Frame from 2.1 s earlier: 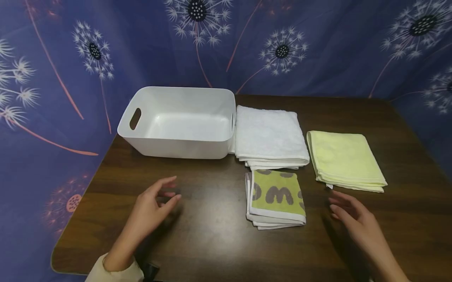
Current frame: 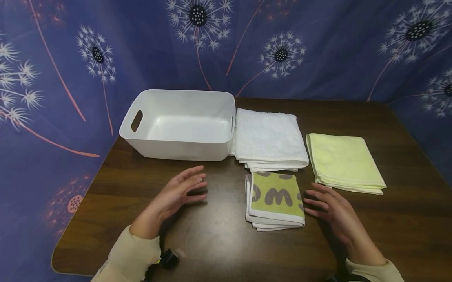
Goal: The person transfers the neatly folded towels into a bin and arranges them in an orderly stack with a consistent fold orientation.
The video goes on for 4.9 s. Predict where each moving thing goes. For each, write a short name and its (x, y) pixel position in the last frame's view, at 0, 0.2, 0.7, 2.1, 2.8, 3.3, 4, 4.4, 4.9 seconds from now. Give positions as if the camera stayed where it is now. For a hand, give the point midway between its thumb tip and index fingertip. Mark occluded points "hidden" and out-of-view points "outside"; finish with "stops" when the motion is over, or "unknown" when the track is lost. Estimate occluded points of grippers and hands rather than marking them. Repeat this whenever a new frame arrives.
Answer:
left hand: (204, 174) (211, 175) (219, 174) (241, 179) (253, 185) (256, 184) (260, 184) (265, 181) (263, 181)
right hand: (320, 189) (319, 189) (315, 185) (310, 183) (304, 185) (303, 187) stops

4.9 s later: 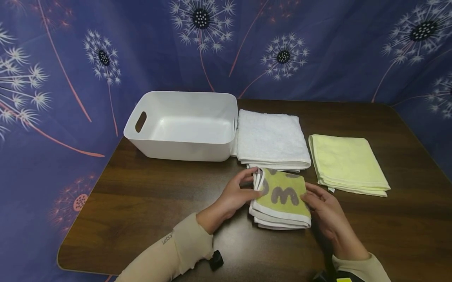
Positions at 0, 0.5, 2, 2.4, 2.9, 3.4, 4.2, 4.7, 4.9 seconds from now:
green patterned folded towel: (282, 197) (283, 195) (282, 190) (282, 187) (281, 185) (281, 182) (280, 177) (278, 174) (277, 172)
left hand: (265, 182) (264, 180) (260, 172) (259, 170) (258, 167) (257, 163) (255, 158) (253, 155) (252, 153)
right hand: (309, 190) (309, 187) (311, 181) (311, 179) (311, 177) (312, 173) (313, 168) (311, 165) (310, 162)

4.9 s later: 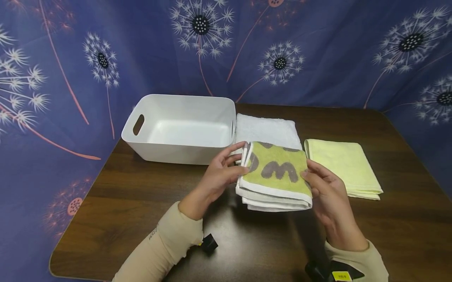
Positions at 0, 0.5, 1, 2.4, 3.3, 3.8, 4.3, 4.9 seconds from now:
green patterned folded towel: (276, 175) (274, 172) (272, 170) (262, 163) (254, 155) (250, 151) (246, 147) (240, 143)
left hand: (251, 156) (249, 154) (247, 152) (239, 145) (230, 137) (227, 133) (225, 129) (219, 125)
right hand: (308, 164) (306, 163) (304, 160) (293, 152) (285, 144) (281, 141) (278, 138) (272, 134)

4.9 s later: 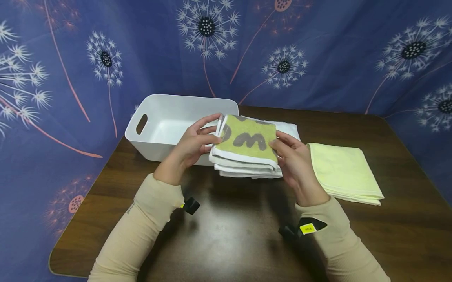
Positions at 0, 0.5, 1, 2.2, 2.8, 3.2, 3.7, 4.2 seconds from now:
green patterned folded towel: (245, 145) (241, 141) (238, 139) (226, 131) (222, 128) (219, 125) (212, 122) (208, 119)
left hand: (224, 126) (222, 123) (219, 121) (207, 114) (203, 111) (199, 109) (193, 105) (188, 102)
right hand: (277, 136) (273, 133) (269, 131) (257, 123) (251, 120) (248, 118) (242, 116) (236, 112)

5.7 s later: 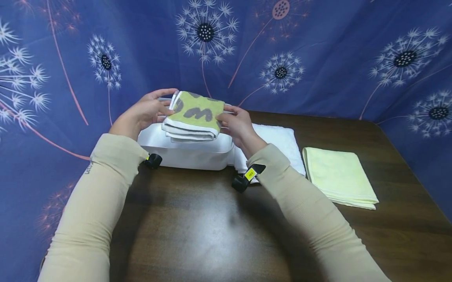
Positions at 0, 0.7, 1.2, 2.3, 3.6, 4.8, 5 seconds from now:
green patterned folded towel: (194, 116) (191, 112) (187, 112) (187, 117) (190, 121) (193, 137) (193, 137)
left hand: (178, 99) (174, 96) (172, 99) (175, 105) (177, 111) (182, 109) (185, 108)
right hand: (222, 111) (218, 107) (214, 108) (212, 114) (212, 121) (214, 114) (216, 111)

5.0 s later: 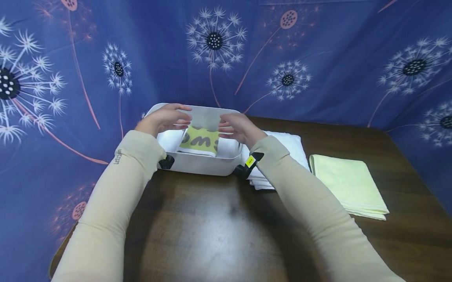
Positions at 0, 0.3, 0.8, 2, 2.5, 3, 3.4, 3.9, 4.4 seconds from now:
left hand: (193, 114) (200, 112) (215, 108) (248, 110) (260, 115) (270, 120) (275, 125) (278, 130) (276, 134)
right hand: (224, 117) (230, 114) (246, 108) (281, 109) (292, 110) (301, 113) (306, 117) (310, 122) (307, 128)

